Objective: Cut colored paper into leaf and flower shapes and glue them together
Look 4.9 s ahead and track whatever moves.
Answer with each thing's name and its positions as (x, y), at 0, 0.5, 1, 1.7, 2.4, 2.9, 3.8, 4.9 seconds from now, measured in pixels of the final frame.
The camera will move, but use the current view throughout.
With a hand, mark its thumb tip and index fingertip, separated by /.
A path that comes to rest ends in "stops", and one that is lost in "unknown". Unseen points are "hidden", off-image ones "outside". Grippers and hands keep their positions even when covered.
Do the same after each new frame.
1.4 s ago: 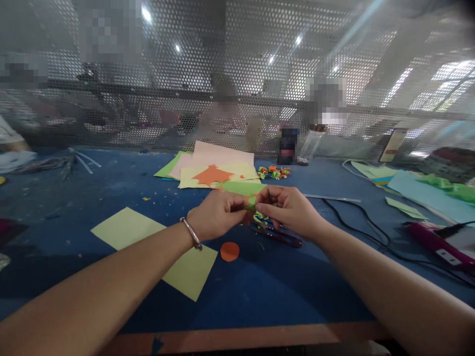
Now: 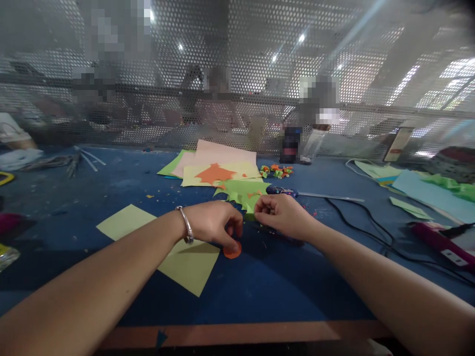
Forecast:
orange paper circle: (232, 249) (237, 238) (242, 199) (248, 200) (252, 197) (249, 201) (255, 199) (252, 198)
left hand: (238, 251)/(238, 240) (241, 240)/(242, 231) (246, 197)/(241, 191) (253, 195)/(253, 195) (253, 203)/(256, 199) (254, 199)/(252, 198) (260, 204)/(255, 199) (253, 202)/(254, 195)
right hand: (259, 217)/(258, 219) (259, 221)/(254, 223) (255, 210)/(253, 209) (257, 206)/(256, 205) (257, 204)/(257, 204) (257, 207)/(255, 206) (258, 204)/(258, 205) (255, 203)/(259, 206)

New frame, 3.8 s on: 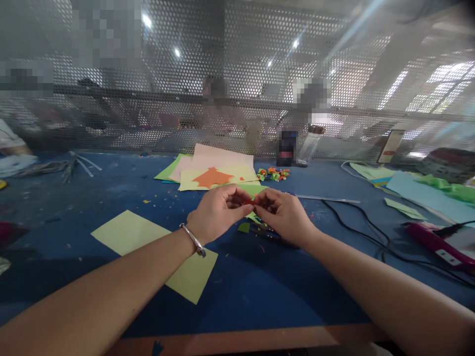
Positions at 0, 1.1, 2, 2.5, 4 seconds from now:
left hand: (257, 208)/(252, 203) (250, 207)/(251, 200) (240, 211)/(243, 201) (251, 212)/(251, 197) (250, 197)/(243, 200)

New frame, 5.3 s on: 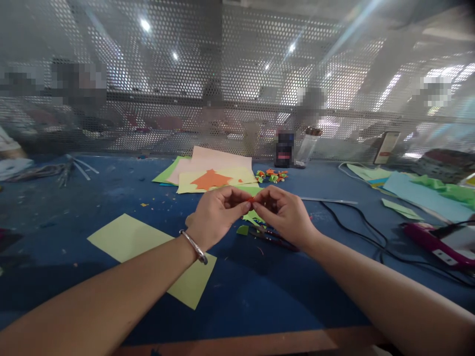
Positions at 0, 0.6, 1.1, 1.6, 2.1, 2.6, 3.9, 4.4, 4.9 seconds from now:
small green paper leaf: (242, 230) (242, 230) (242, 230) (242, 230) (242, 220) (252, 203) (246, 197) stops
left hand: (256, 206)/(252, 199) (252, 207)/(252, 203) (262, 215)/(255, 213) (259, 214)/(251, 219) (243, 223)/(246, 223) (255, 206)/(251, 204) (251, 202)/(238, 178) (251, 200)/(236, 172) (254, 204)/(243, 182)

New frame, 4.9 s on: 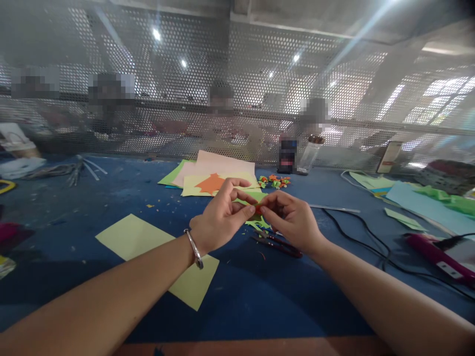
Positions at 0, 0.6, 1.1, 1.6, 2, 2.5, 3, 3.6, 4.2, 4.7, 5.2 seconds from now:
orange paper circle: (258, 210) (254, 210) (255, 210) (253, 211) (249, 210) (255, 205) (238, 198) (230, 192) (232, 190) stops
small green paper leaf: (254, 203) (252, 204) (252, 204) (252, 204) (248, 204) (253, 202) (241, 191) (232, 185) (234, 182) stops
blue hot glue gun: hidden hidden hidden (283, 196) (283, 196) (283, 199) (283, 201) (287, 181) (309, 159) (305, 156) (275, 184)
green paper sheet with cut edges: (252, 200) (252, 200) (252, 200) (252, 200) (252, 200) (252, 200) (252, 200) (247, 186) (255, 202) stops
left hand: (259, 208)/(249, 187) (257, 207)/(242, 192) (259, 206)/(240, 191) (258, 205)/(236, 197) (255, 207)/(237, 196) (258, 209)/(259, 204) (240, 198)/(238, 196) (234, 192)/(229, 193) stops
right hand: (261, 209)/(262, 210) (257, 210)/(259, 211) (258, 210)/(260, 211) (259, 209)/(257, 209) (256, 210)/(255, 211) (259, 203)/(263, 208) (281, 206)/(291, 208) (289, 191)/(295, 193) (310, 163)/(308, 168) (298, 169)/(298, 174) (269, 198)/(276, 210)

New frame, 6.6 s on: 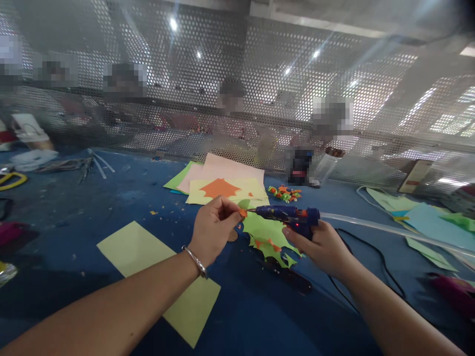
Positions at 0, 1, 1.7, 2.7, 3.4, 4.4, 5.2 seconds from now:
orange paper circle: (243, 214) (251, 224) (255, 235) (262, 243) (257, 243) (262, 239) (264, 238)
small green paper leaf: (244, 205) (252, 217) (256, 232) (262, 236) (261, 237) (263, 234) (266, 232)
left hand: (243, 213)/(238, 213) (256, 224)/(242, 215) (259, 238)/(251, 228) (269, 242)/(263, 239) (263, 241)/(259, 241) (263, 229)/(261, 236) (266, 233)/(261, 231)
right hand: (283, 229)/(295, 243) (295, 216)/(303, 223) (266, 242)/(262, 240) (271, 238)/(269, 244) (269, 237)/(270, 248) (273, 240)/(271, 244) (269, 243)/(268, 238)

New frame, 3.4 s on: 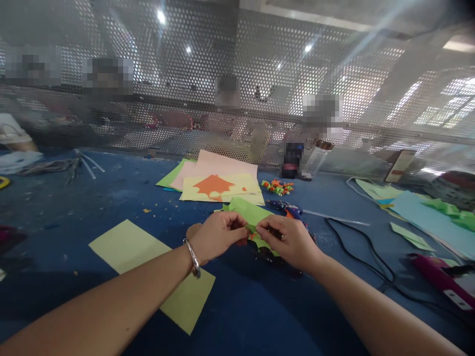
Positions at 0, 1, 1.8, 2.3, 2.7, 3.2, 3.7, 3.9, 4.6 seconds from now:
orange paper circle: (247, 234) (252, 230) (254, 228) (256, 225) (257, 226) hidden hidden hidden hidden
small green paper leaf: (251, 228) (253, 225) (255, 223) (258, 220) (258, 220) (258, 226) stops
left hand: (253, 231)/(250, 232) (252, 220)/(251, 227) (255, 223)/(250, 222) (258, 224)/(253, 222) (260, 226)/(254, 222) (264, 230)/(255, 225) stops
right hand: (259, 228)/(260, 238) (262, 230)/(261, 234) stops

